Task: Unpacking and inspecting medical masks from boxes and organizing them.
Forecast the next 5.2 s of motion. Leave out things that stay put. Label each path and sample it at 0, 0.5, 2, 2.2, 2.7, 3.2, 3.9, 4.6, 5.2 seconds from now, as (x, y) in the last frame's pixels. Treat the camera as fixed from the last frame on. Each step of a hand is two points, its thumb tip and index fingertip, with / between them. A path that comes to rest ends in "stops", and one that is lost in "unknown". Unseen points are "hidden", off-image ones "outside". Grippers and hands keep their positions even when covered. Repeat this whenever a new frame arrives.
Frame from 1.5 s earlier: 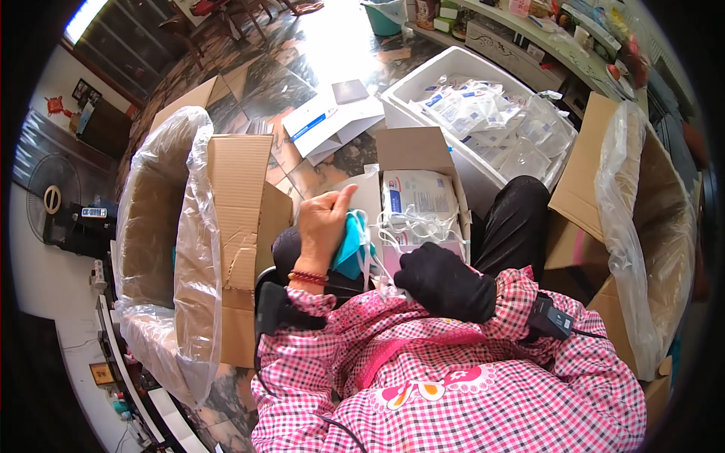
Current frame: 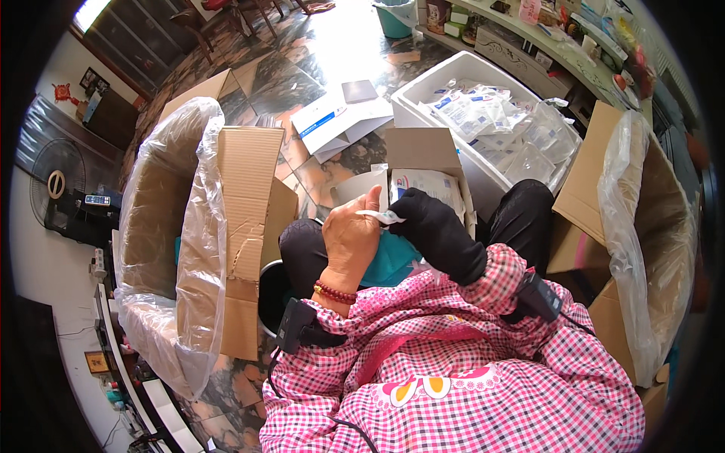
stack of teal masks: (391, 259) (354, 229) (289, 235) (285, 273) (271, 313) (129, 270) hidden hidden hidden
bundle of white elastic straps: (383, 217) (400, 245) (417, 280) (454, 211) (401, 221) (428, 201) (462, 171) (455, 191) hidden
left hand: (377, 192)/(372, 209) (330, 171)/(331, 197) (261, 198)/(272, 221) (256, 210)/(288, 232) (245, 259)/(277, 265) (92, 261)/(101, 260) (396, 230)/(381, 210) (422, 285)/(412, 285) (394, 213)/(407, 190)
right hand: (391, 230)/(390, 219) (399, 283)/(390, 270) (421, 269)/(407, 270) (458, 190)/(452, 185) (404, 226)/(419, 204) (419, 193)/(420, 189) (460, 153)/(453, 137) (455, 180)/(451, 188) unknown

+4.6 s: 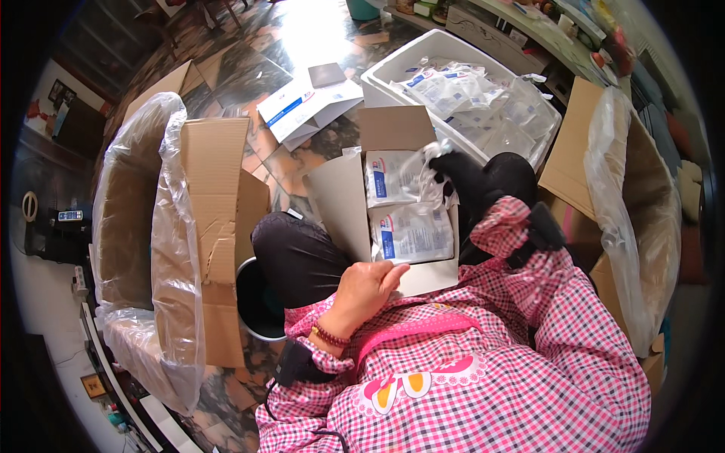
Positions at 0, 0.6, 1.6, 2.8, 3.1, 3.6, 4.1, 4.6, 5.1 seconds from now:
bundle of white elastic straps: (432, 172) (694, 164) hidden hidden hidden hidden hidden hidden hidden
bunch of clear plastic mask wrappers: (394, 178) (394, 178) (403, 155) (398, 241) (398, 242) (395, 246) (419, 234) (409, 234) (417, 238)
teal mask with white straps: hidden hidden (399, 162) (399, 251) (400, 253) (393, 254) (401, 245) (409, 235) (418, 240)
left hand: (405, 273)/(395, 273) (368, 199)/(381, 173) (364, 138)/(358, 133) (378, 226)/(377, 218) (383, 228)/(380, 221) (380, 219)/(370, 228) (379, 207)/(380, 225) (359, 212)/(342, 202) (401, 236)/(399, 223)

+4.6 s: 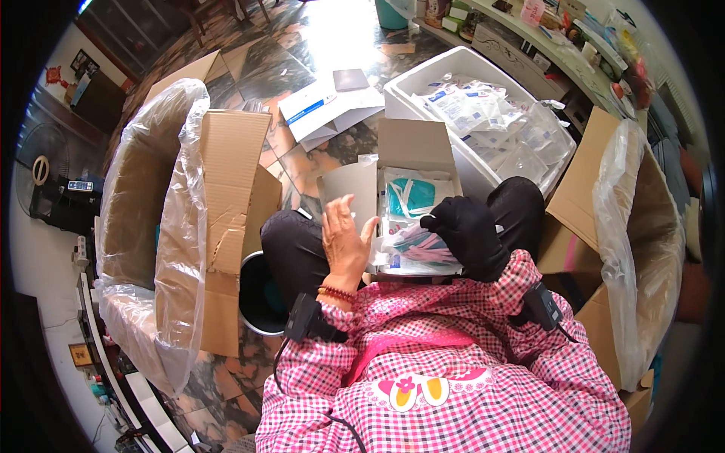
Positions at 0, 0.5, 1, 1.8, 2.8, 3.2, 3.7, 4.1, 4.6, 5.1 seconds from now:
bunch of clear plastic mask wrappers: (419, 245) (425, 249) (430, 243) (438, 237) (420, 226) (432, 217) (476, 189) (458, 193) (460, 197) (524, 172)
teal mask with white straps: (419, 246) (427, 252) (432, 246) (440, 239) (428, 232) (439, 219) (481, 189) (463, 195) (450, 203) (422, 216)
teal mask with white straps: hidden hidden hidden hidden hidden hidden (422, 229) (420, 250) stops
left hand: (373, 218)/(357, 206) (411, 246)/(410, 234) (417, 261)/(416, 234) (398, 228)/(417, 228) (402, 239)/(403, 217) (406, 231)/(408, 217) (406, 225)/(391, 229) (427, 207)/(427, 203) (430, 217)/(431, 216) (394, 217)/(392, 214)
right hand: (425, 230)/(433, 223) (426, 228)/(430, 220) (461, 249)/(450, 207) (464, 220)/(459, 202) (455, 204)/(460, 189) (481, 189)/(479, 191) (520, 170)/(517, 158) (503, 172)/(502, 179) (499, 177)/(501, 181) (564, 163)/(556, 160)

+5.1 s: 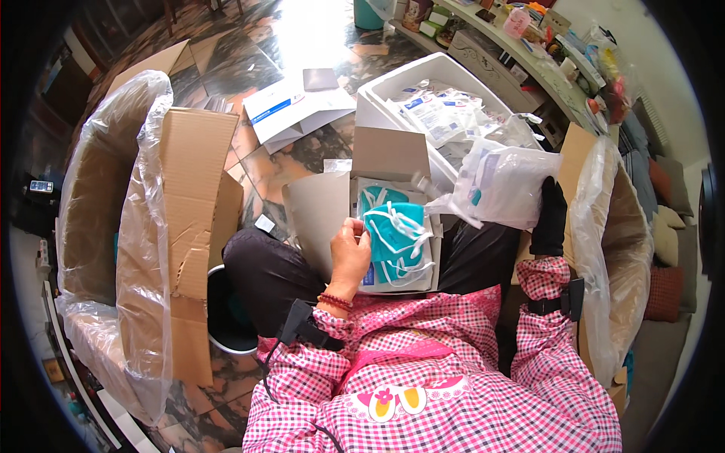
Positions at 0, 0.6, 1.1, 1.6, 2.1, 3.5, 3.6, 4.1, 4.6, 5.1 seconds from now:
bunch of clear plastic mask wrappers: (501, 187) (485, 201) (473, 204) (493, 185) (519, 124) (509, 130) stops
clear plastic mask wrapper: hidden hidden (380, 201) (414, 193) (410, 225) (430, 243) (431, 241) (434, 250) (428, 250) (435, 244)
teal mask with white straps: (395, 230) (409, 254) stops
teal mask with white straps: hidden hidden (364, 208) (416, 191) (412, 224) (419, 237) (423, 236) (417, 246) (411, 245) (418, 231)
left hand: (367, 231)/(364, 228) (443, 216)/(446, 208) (422, 217)/(410, 192) (376, 195)/(379, 193) (377, 221)/(376, 212) (390, 225)/(388, 216) (402, 236)/(403, 228) (400, 239)/(396, 235) (401, 254)/(395, 247) (383, 248)/(382, 241)
right hand: (541, 179)/(532, 175) (528, 185)/(509, 177) (513, 189)/(499, 183) (521, 180)/(514, 181) (542, 139)/(547, 137) (435, 228)/(434, 217) (438, 225)/(434, 215) (434, 228)/(431, 215) (444, 246)/(438, 239) (465, 236)/(460, 222)

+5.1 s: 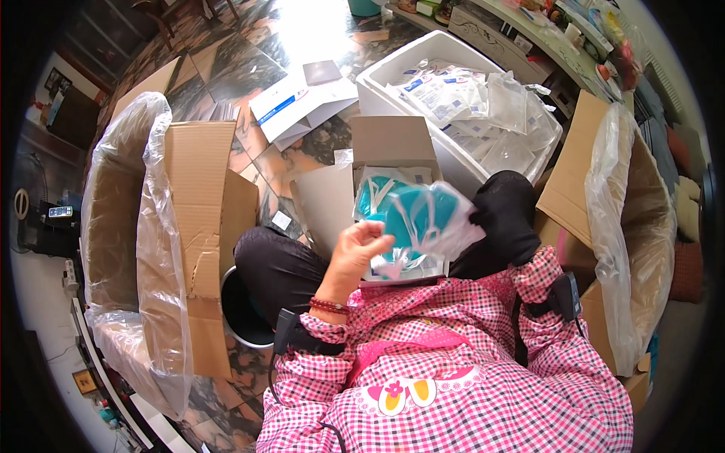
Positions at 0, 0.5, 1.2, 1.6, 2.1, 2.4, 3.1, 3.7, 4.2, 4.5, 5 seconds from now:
clear plastic mask wrapper: (436, 230) (499, 92) (480, 88) (480, 88) (480, 88) (480, 88) (480, 88) (480, 88) hidden hidden hidden
clear plastic mask wrapper: (391, 181) (391, 181) (387, 183) (398, 176) (396, 210) (371, 214) (398, 199) (447, 134) (450, 73) (450, 73) hidden
teal mask with white straps: (419, 217) (401, 229) (405, 236) (405, 236) (405, 236) (405, 236) (405, 236) (405, 236) (405, 236) (405, 236) (403, 255)
teal mask with white straps: (377, 195) (377, 195) (387, 182) (397, 164) (395, 211) (374, 222) (386, 203) (287, 150) (339, 206) (337, 225) (312, 217)
left hand: (389, 237)/(389, 229) (380, 236)/(364, 231) (365, 191)/(356, 194) (366, 171)/(365, 170) (373, 167)/(367, 177) (345, 171)/(344, 183) (388, 197)/(381, 188) (268, 180)/(272, 180) (306, 211)/(311, 205) (311, 233)/(312, 220) (299, 226)/(295, 212)
right hand: (475, 219)/(470, 204) (521, 123)/(517, 118) (404, 179)/(402, 168) (400, 155)/(397, 135) (380, 185)/(384, 179) (372, 206)/(377, 197) (404, 178)/(397, 171) (468, 151)/(467, 148) (459, 157)/(451, 143) (427, 222)/(418, 202) (407, 242)/(401, 229)

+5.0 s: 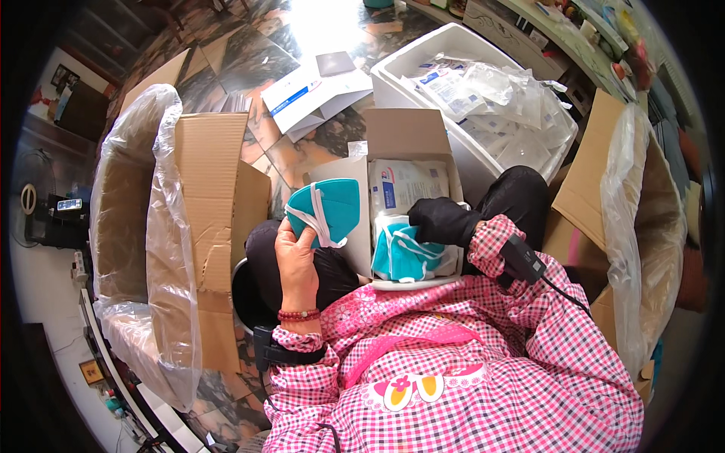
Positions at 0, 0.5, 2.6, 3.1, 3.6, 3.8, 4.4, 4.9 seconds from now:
teal mask with white straps: (391, 256) (391, 256) (438, 167) (379, 189) (283, 184) (282, 173) (324, 188) (313, 193)
teal mask with white straps: (417, 251) (416, 243) (339, 195) (346, 181) hidden hidden hidden hidden
teal mask with white straps: (325, 212) (329, 209) (319, 192) (331, 180) (247, 174) (260, 173) (296, 170) (291, 164)
teal mask with white straps: hidden hidden (414, 232) (414, 232) (414, 232) (414, 232) (407, 239) (448, 208)
left hand: (312, 219)/(308, 205) (307, 217)/(302, 206) (332, 197)/(318, 195) (347, 187)/(334, 186) (271, 181)/(259, 187) (271, 168)/(253, 170) (317, 185)/(297, 185) (305, 191)/(293, 183)
right hand: (420, 237)/(414, 223) (431, 232)/(422, 223) (413, 189)/(412, 172) (371, 218)/(365, 195) (413, 209)/(412, 188) (433, 208)/(439, 188) (434, 244)/(435, 233) (455, 167)/(456, 155)

